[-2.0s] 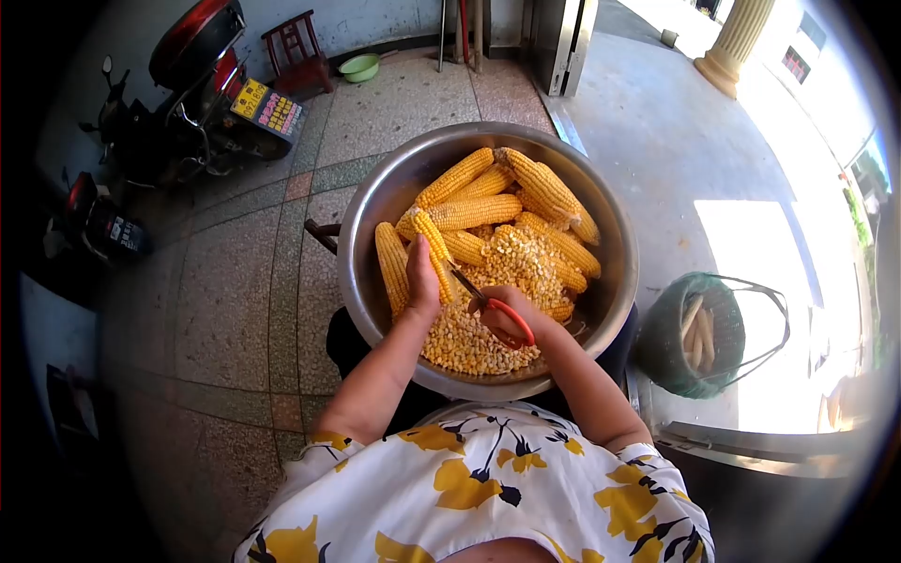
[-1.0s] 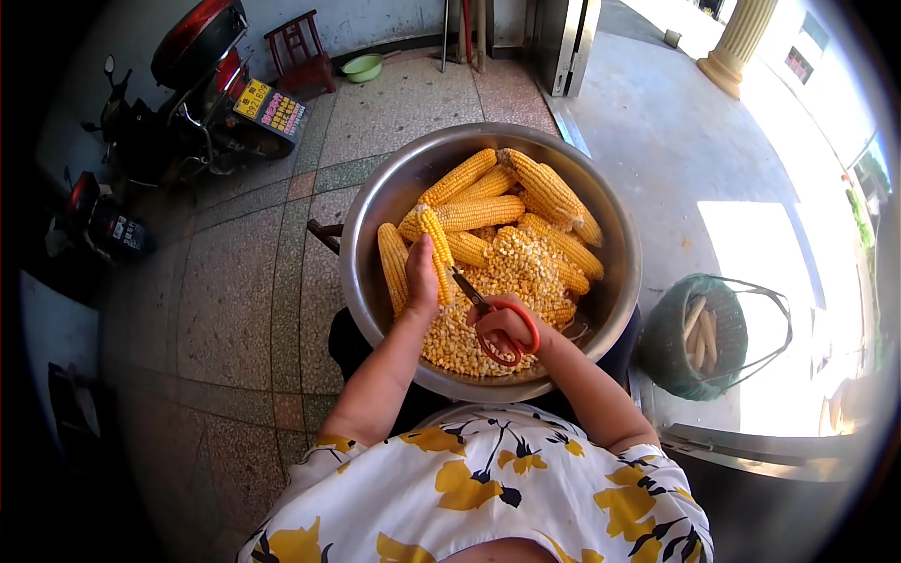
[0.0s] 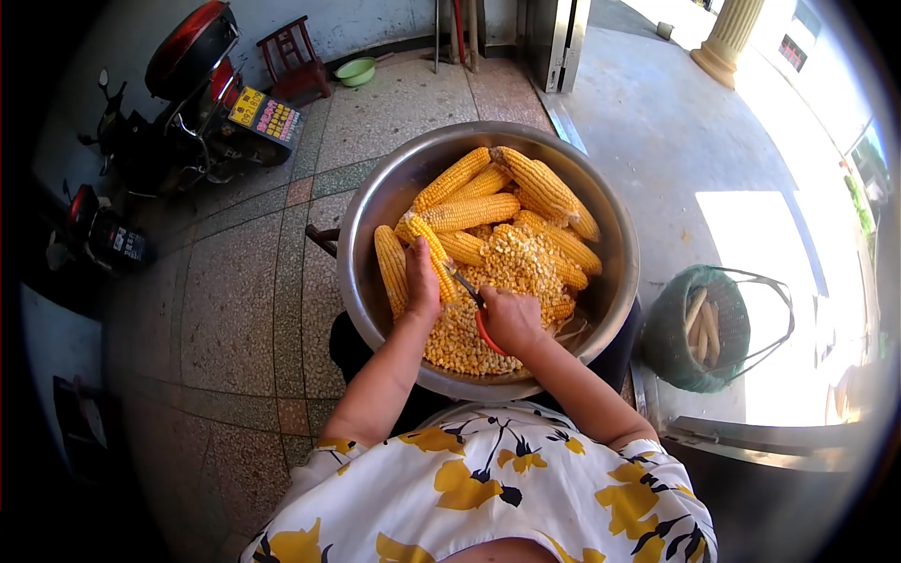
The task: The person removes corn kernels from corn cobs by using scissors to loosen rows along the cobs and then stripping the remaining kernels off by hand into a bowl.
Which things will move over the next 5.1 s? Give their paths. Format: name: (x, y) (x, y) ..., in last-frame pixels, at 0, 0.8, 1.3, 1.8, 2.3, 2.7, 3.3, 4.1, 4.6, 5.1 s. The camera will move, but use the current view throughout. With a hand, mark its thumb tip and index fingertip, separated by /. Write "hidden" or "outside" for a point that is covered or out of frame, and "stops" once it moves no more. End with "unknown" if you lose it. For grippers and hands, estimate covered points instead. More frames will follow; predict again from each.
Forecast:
yellow corn cob: (432, 256) (446, 266) (438, 262) (439, 264) (445, 260) (447, 267) (449, 263) (445, 268) (455, 269) (456, 275)
red-handled scissors: (480, 307) (501, 298) (486, 302) (486, 300) (480, 302) (502, 290) (478, 304) (488, 298) (479, 299) (511, 286)
left hand: (414, 240)/(431, 241) (435, 242)/(454, 245) (420, 238)/(435, 239) (431, 241)/(437, 239) (441, 245)/(437, 239) (433, 244)/(451, 249) (442, 249)/(437, 238) (431, 243)/(452, 248) (440, 248)/(443, 239) (441, 248)/(462, 257)
right hand: (485, 309)/(490, 303) (505, 317)/(489, 315) (491, 303)/(492, 296) (493, 305)/(496, 299) (484, 302)/(486, 298) (512, 309)/(491, 307) (482, 305)/(487, 303) (488, 301)/(486, 290) (485, 297)/(492, 294) (512, 307)/(500, 306)

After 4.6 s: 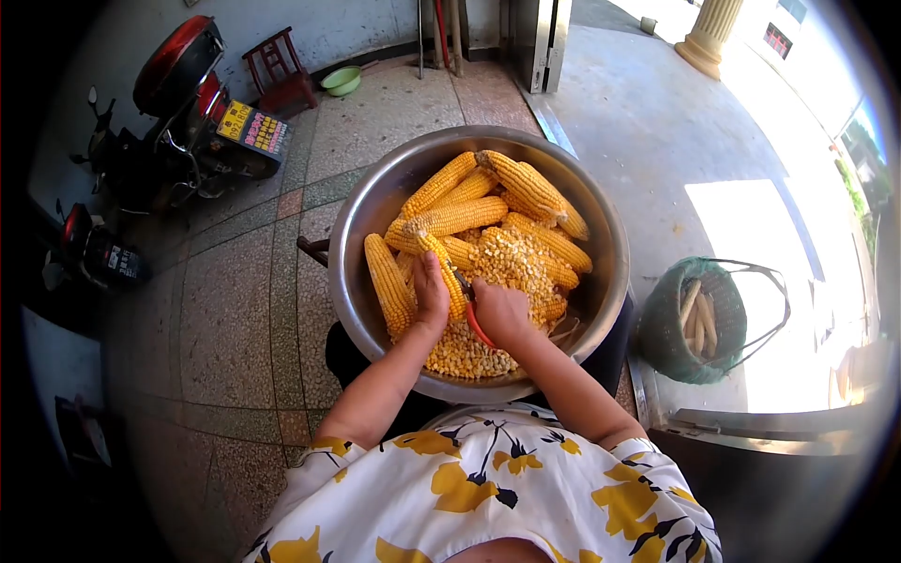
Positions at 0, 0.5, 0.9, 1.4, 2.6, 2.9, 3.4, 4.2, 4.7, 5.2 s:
yellow corn cob: (445, 274) (446, 280) (441, 281) (443, 283) (444, 284) (446, 284) (453, 291) (445, 282) (484, 278) (492, 281)
red-handled scissors: (470, 303) (500, 289) (485, 295) (481, 296) (494, 285) (484, 294) (490, 293) (478, 308) (492, 317) (492, 317)
left hand: (429, 254)/(432, 245) (430, 254)/(451, 261) (420, 250)/(445, 259) (427, 254)/(439, 247) (428, 252)/(449, 255) (436, 254)/(445, 245) (446, 263)/(451, 253) (428, 249)/(454, 257) (475, 281)/(467, 277) (484, 286)/(491, 293)
right hand: (476, 301)/(482, 297) (502, 310)/(490, 308) (484, 297)/(490, 290) (486, 297)/(491, 292) (489, 301)/(482, 297) (487, 296)/(491, 291) (487, 309)/(476, 308) (483, 312)/(490, 287) (503, 224)/(491, 234) (515, 221)/(505, 249)

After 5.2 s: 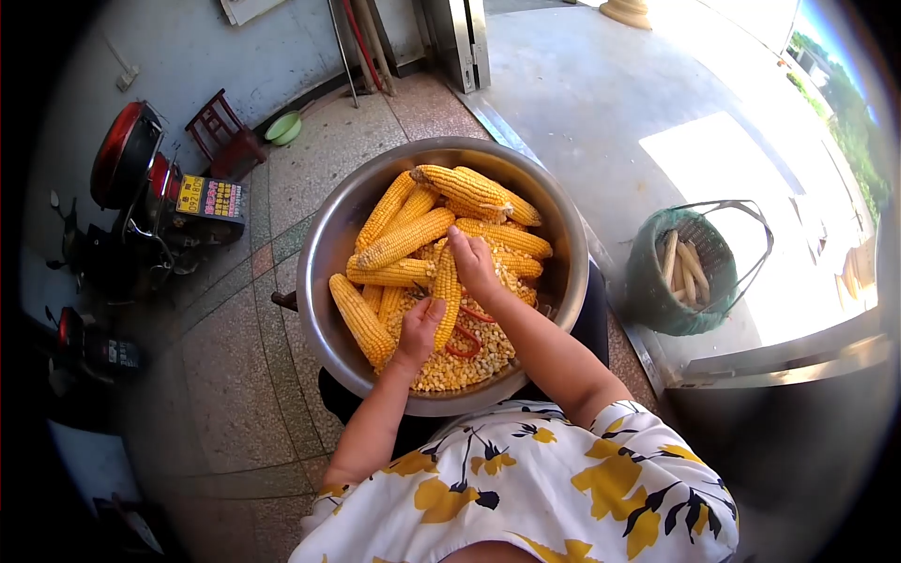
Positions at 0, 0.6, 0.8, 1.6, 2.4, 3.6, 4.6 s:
yellow corn cob: (446, 293) (434, 293) (431, 290) (437, 287) (434, 289) (399, 282) (387, 285)
left hand: (439, 300)/(450, 304) (419, 293)/(436, 296) (420, 292)/(442, 298) (431, 291)/(440, 281) (419, 291)/(447, 301) (382, 280)/(412, 276) (381, 287)/(404, 275)
right hand: (452, 230)/(453, 259) (436, 241)/(428, 253) (439, 240)/(430, 242) (447, 243)/(431, 253) (439, 245)/(442, 263) (418, 263)/(402, 288) (413, 269)/(398, 286)

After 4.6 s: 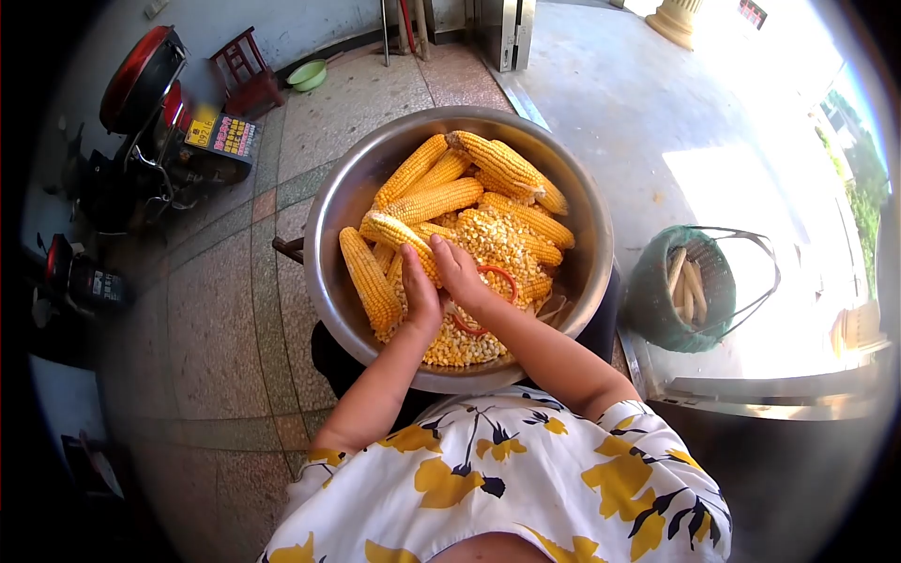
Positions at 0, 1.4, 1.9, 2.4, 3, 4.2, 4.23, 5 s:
yellow corn cob: (408, 246) (450, 245) (448, 246) (467, 254) (469, 263) (444, 247) (443, 247) (472, 256)
left hand: (402, 248)/(426, 239) (446, 252)/(458, 241) (436, 250)/(453, 241) (458, 266)/(476, 264) (458, 272)/(477, 280) (429, 246)/(458, 263) (426, 245)/(457, 261) (462, 266)/(477, 267)
right hand: (441, 234)/(420, 250) (466, 218)/(459, 241) (463, 221)/(452, 239) (490, 209)/(470, 232) (490, 204)/(478, 217) (448, 228)/(446, 211) (449, 228)/(445, 211) (496, 198)/(485, 226)

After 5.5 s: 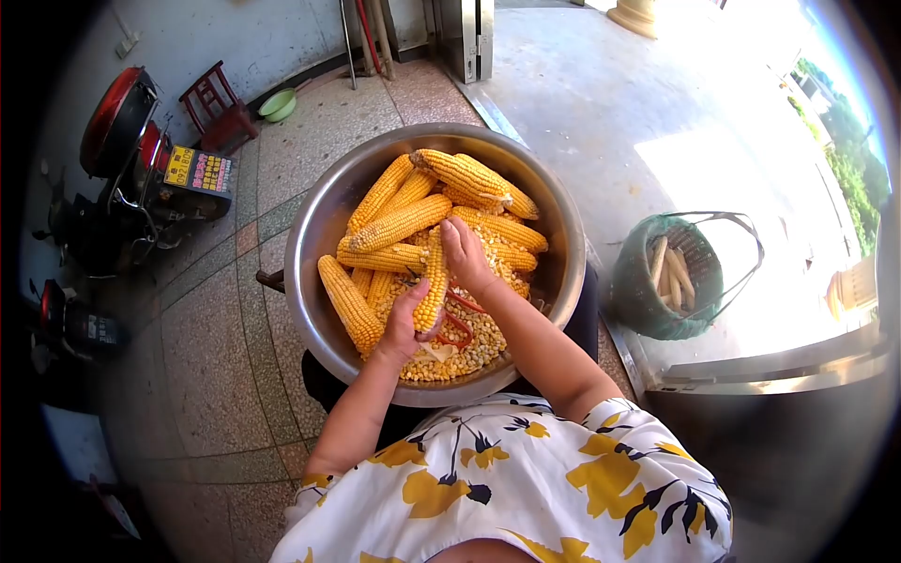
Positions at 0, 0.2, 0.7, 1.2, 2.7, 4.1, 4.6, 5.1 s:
yellow corn cob: (435, 279) (424, 271) (429, 271) (424, 270) (426, 267) (389, 260) (413, 260) (419, 260)
left hand: (422, 281)/(438, 295) (409, 273)/(428, 285) (415, 273)/(437, 288) (408, 281)/(432, 278) (415, 277)/(432, 265) (385, 267)/(400, 258) (406, 270)/(420, 258) (409, 272)/(425, 258)
right hand: (443, 224)/(445, 237) (444, 221)/(434, 235) (447, 221)/(436, 228) (429, 235)/(422, 241) (437, 234)/(428, 251) (409, 253)/(403, 264) (430, 238)/(418, 256) (437, 236)/(424, 259)

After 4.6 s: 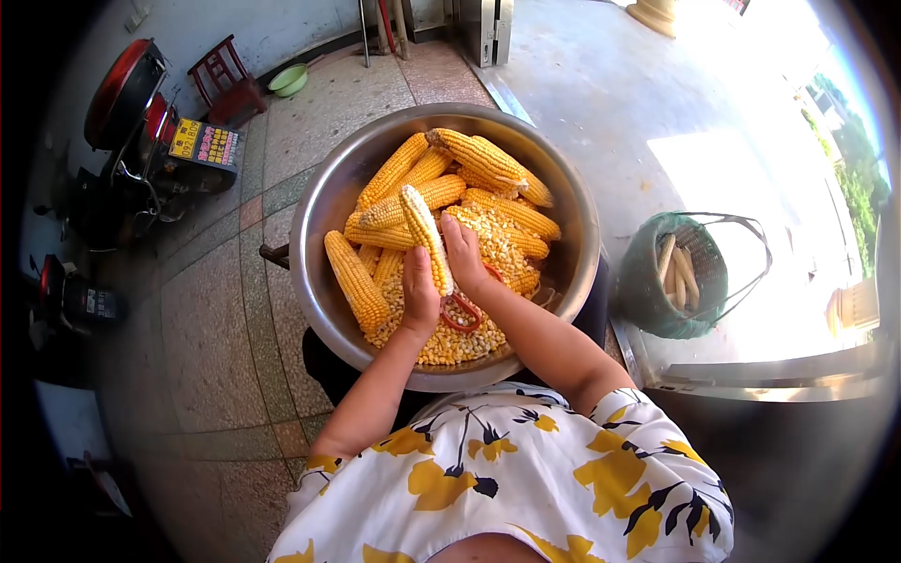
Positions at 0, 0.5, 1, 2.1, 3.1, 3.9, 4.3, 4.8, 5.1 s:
yellow corn cob: (427, 239) (432, 240) (455, 244) (453, 251) stops
left hand: (419, 249)/(433, 238) (422, 251)/(439, 238) (443, 252)/(441, 242) (440, 254)/(453, 265) (449, 261)/(437, 264) (440, 256)/(447, 265) (440, 255)/(453, 276) (436, 256)/(449, 265) (434, 252)/(453, 272)
right hand: (444, 218)/(430, 236) (452, 217)/(437, 239) (476, 205)/(447, 218) (483, 187)/(454, 208) (461, 199)/(455, 205) (460, 203)/(457, 211) (464, 209)/(461, 213) (455, 212)/(454, 216) (462, 208)/(453, 215)

